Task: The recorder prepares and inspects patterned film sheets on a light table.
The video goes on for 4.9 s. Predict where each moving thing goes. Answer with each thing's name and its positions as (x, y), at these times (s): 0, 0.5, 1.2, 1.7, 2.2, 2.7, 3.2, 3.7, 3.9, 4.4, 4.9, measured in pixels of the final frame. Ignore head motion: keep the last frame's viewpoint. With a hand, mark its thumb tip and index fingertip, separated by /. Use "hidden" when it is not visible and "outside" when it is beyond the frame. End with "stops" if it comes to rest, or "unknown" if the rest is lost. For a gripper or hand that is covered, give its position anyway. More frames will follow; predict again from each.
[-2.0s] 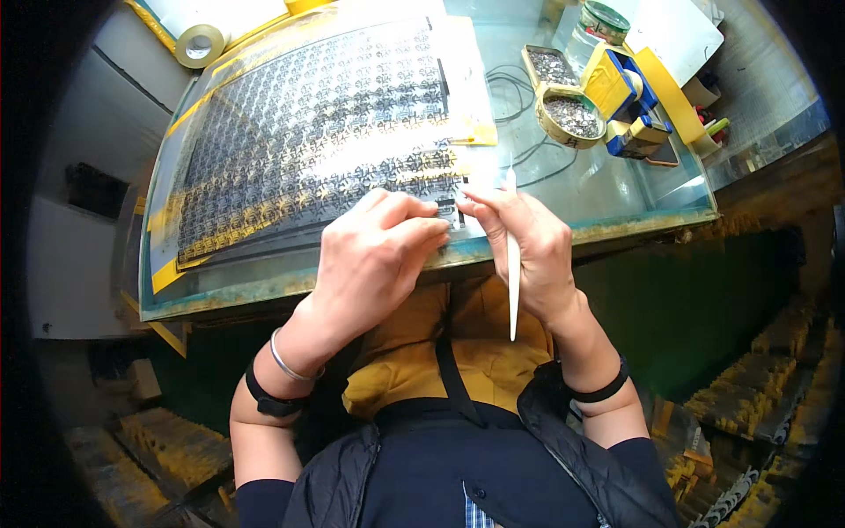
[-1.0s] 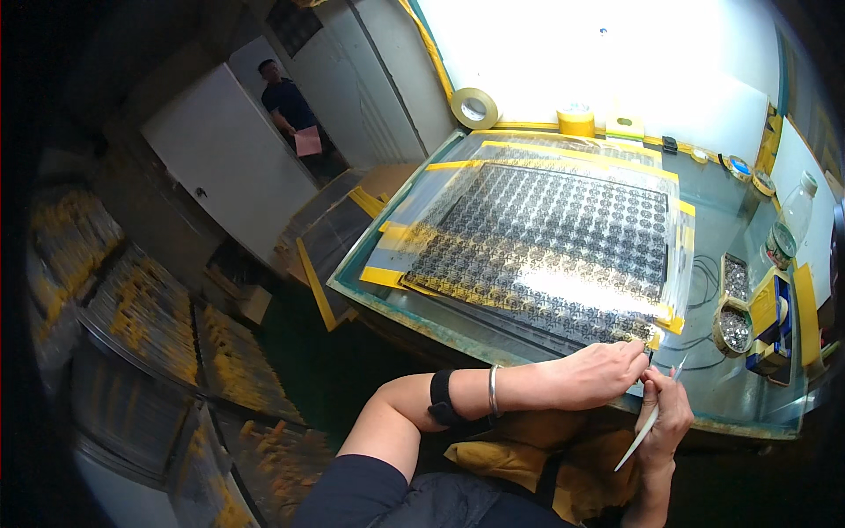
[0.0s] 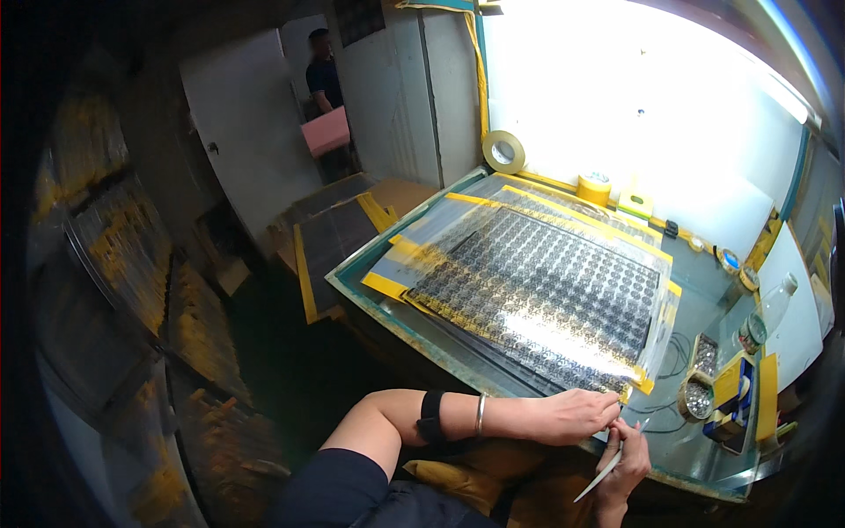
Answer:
white craft knife: (611, 465) (617, 465) (580, 458) (608, 462) (615, 464) (617, 456) (613, 452) (609, 450) (614, 451) outside outside
film sheet with round black motifs: (535, 301) (529, 304) (551, 314) (561, 329) (555, 328) (560, 328) (561, 327) (553, 320) (565, 323) stops
left hand: (597, 426)/(602, 417) (596, 433)/(599, 422) (575, 444)/(588, 423) (572, 445)/(592, 424) (576, 445)/(590, 426) (589, 431)/(591, 427) (587, 430)/(592, 425) (581, 428)/(587, 426) (584, 427)/(589, 425) (575, 415)/(577, 412) (574, 417)/(575, 413)
right hand: (614, 430)/(615, 425) (617, 431)/(620, 426) (596, 434)/(600, 425) (599, 436)/(608, 437) (606, 435)/(617, 448) (609, 432)/(620, 436) (605, 432)/(619, 432) (603, 431)/(618, 432) (610, 433)/(622, 435) (722, 521)/outside (713, 509)/(713, 512)

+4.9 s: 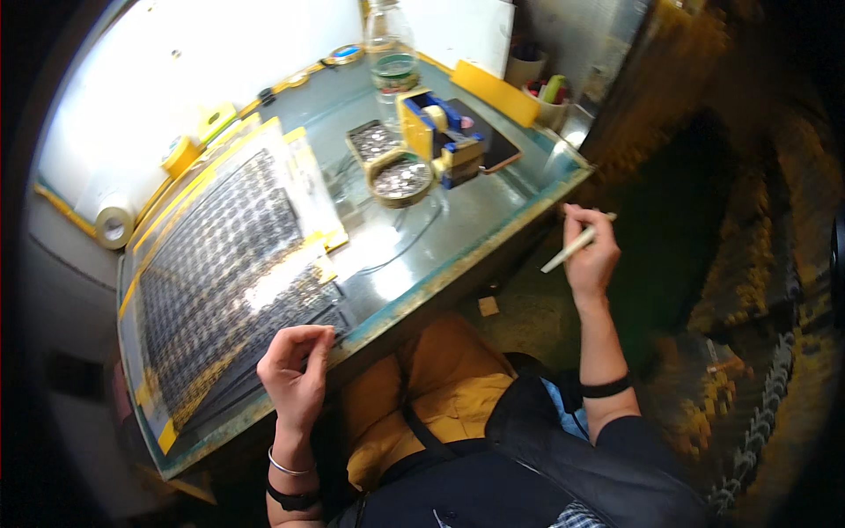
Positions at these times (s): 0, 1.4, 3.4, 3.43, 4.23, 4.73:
white craft knife: (578, 243) (459, 283) (433, 350) (435, 342) (408, 325) (411, 323)
film sheet with fragmented black pattern: (222, 277) (242, 299) (240, 313) (239, 312) (240, 300) (237, 304)
left hand: (326, 337)/(322, 334) (344, 355)/(332, 327) (373, 353)/(351, 325) (374, 353)/(350, 325) (356, 318)/(350, 313) (345, 324)/(337, 303)
right hand: (573, 212)/(577, 213) (427, 272)/(398, 237) (387, 331)/(386, 326) (384, 330)/(386, 323) (371, 299)/(366, 289) (374, 300)/(367, 293)

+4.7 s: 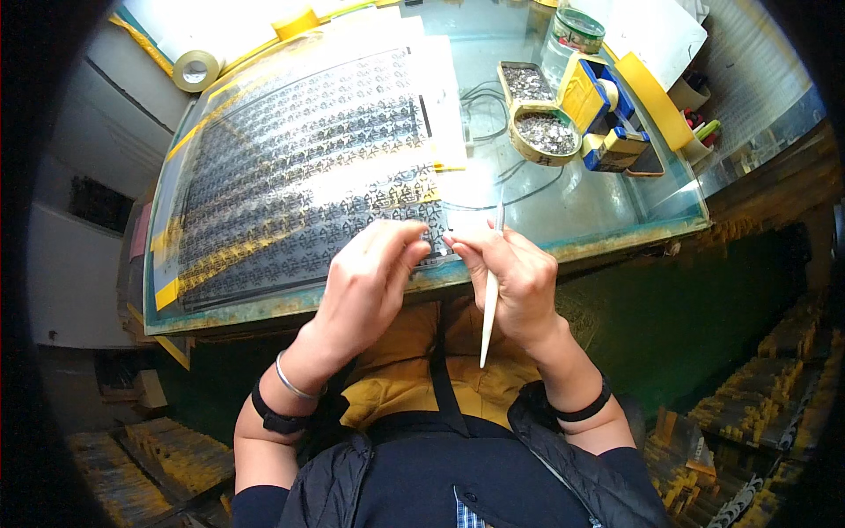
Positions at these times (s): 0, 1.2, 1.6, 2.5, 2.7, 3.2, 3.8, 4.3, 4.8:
white craft knife: (492, 285) (520, 278) (682, 286) (675, 291) (666, 298) (484, 242) (552, 250) (553, 237) (564, 236)
left hand: (421, 254)/(423, 229) (444, 287)/(432, 264) (433, 259)/(432, 256) (431, 260)/(431, 255) (431, 258)/(430, 256) (432, 263)/(427, 254) (440, 201)/(442, 195) (523, 113)/(529, 105) (484, 190)/(495, 143)
right hand: (463, 242)/(461, 233) (480, 240)/(495, 248) (680, 233)/(684, 239) (683, 256)/(685, 254) (671, 240)/(676, 239) (454, 209)/(442, 197) (514, 197)/(523, 187) (522, 190)/(529, 179) (543, 181)/(550, 169)

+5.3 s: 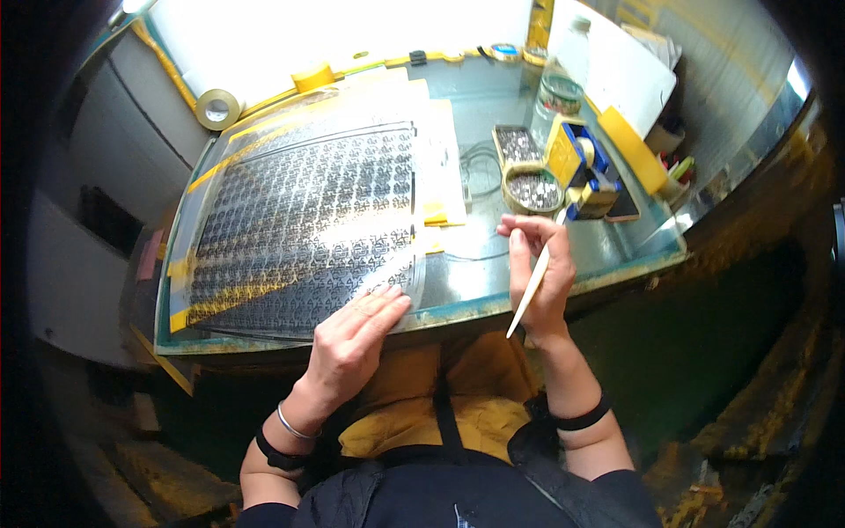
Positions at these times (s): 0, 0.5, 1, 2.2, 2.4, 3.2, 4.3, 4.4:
white craft knife: (537, 275) (534, 230) (571, 249) (504, 337) (504, 335) (499, 337) (480, 311) (480, 310)
film sheet with fragmented black pattern: (310, 231) (311, 281) (312, 227) (338, 215) stops
film sheet with round black motifs: (310, 238) (330, 271) (342, 212) (361, 215) stops
left hand: (385, 319)/(406, 302) (320, 416)/(324, 417) (301, 387)/(305, 386) (417, 343)/(426, 307) (420, 343)/(426, 307) (422, 341)/(423, 312) (428, 298)/(424, 292) (428, 296)/(425, 290)
right hand: (516, 232)/(518, 223) (491, 205)/(511, 211) (534, 213)/(559, 223) (471, 326)/(462, 316) (468, 322)/(462, 312) (466, 323)/(457, 315) (434, 312)/(444, 277) (434, 312)/(444, 277)

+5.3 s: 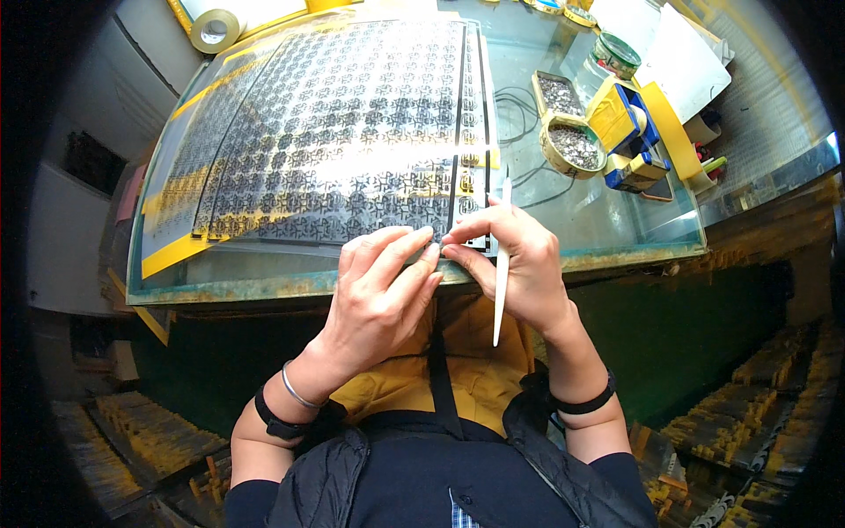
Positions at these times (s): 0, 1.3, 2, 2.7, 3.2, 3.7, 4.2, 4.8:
white craft knife: (503, 264) (499, 241) (497, 242) (496, 241) (501, 243) (586, 257) (585, 258) (699, 305)
film sheet with fragmented black pattern: (337, 139) (340, 138) (345, 136) (342, 136) (344, 131) (343, 121) (343, 121) (329, 124)
left hand: (427, 276)/(433, 248) (448, 253)/(444, 240) (448, 246)/(449, 238) (451, 246)/(444, 235) (450, 244)/(442, 236) (556, 134)/(553, 124) (538, 173)/(552, 155) (408, 273)/(410, 233)
right hand: (455, 246)/(459, 233) (471, 233)/(484, 218) (477, 233)/(487, 215) (473, 234)/(485, 218) (477, 229)/(494, 221) (573, 219)/(586, 230) (568, 223)/(584, 232) (703, 269)/(706, 274)

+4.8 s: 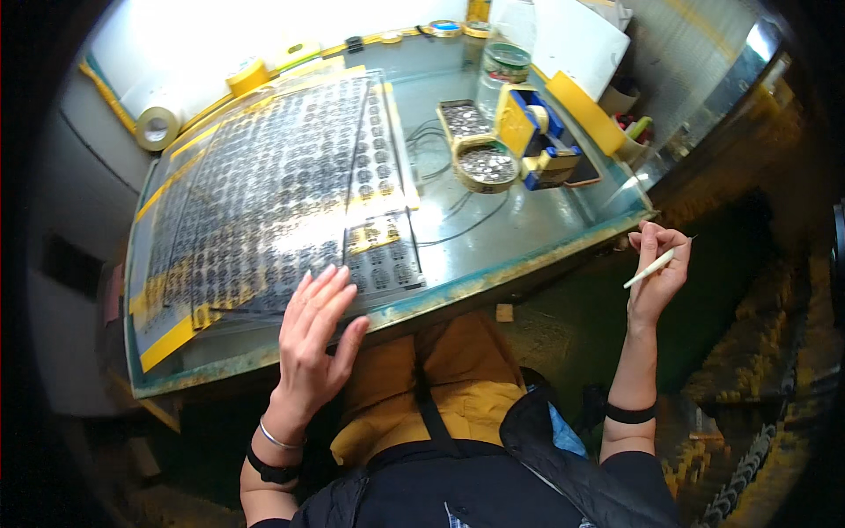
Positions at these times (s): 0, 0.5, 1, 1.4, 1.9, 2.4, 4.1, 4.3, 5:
white craft knife: (656, 264) (642, 271) (625, 280) (524, 333) (491, 319) (487, 319) (466, 293) (467, 285) (452, 286)
left hand: (363, 322)/(353, 287) (396, 327)/(400, 289) (402, 326)/(405, 287) (406, 326)/(402, 292) (408, 325)/(405, 295) (411, 328)/(408, 298) (401, 300)/(399, 288) (406, 312)/(403, 291) (408, 310)/(402, 295)
right hand: (648, 229)/(653, 233) (637, 244)/(641, 249) (631, 248)/(635, 243) (479, 318)/(462, 291) (457, 312)/(449, 303) (452, 309)/(444, 300) (418, 295)/(423, 270) (421, 282)/(426, 268) (424, 271)/(433, 270)

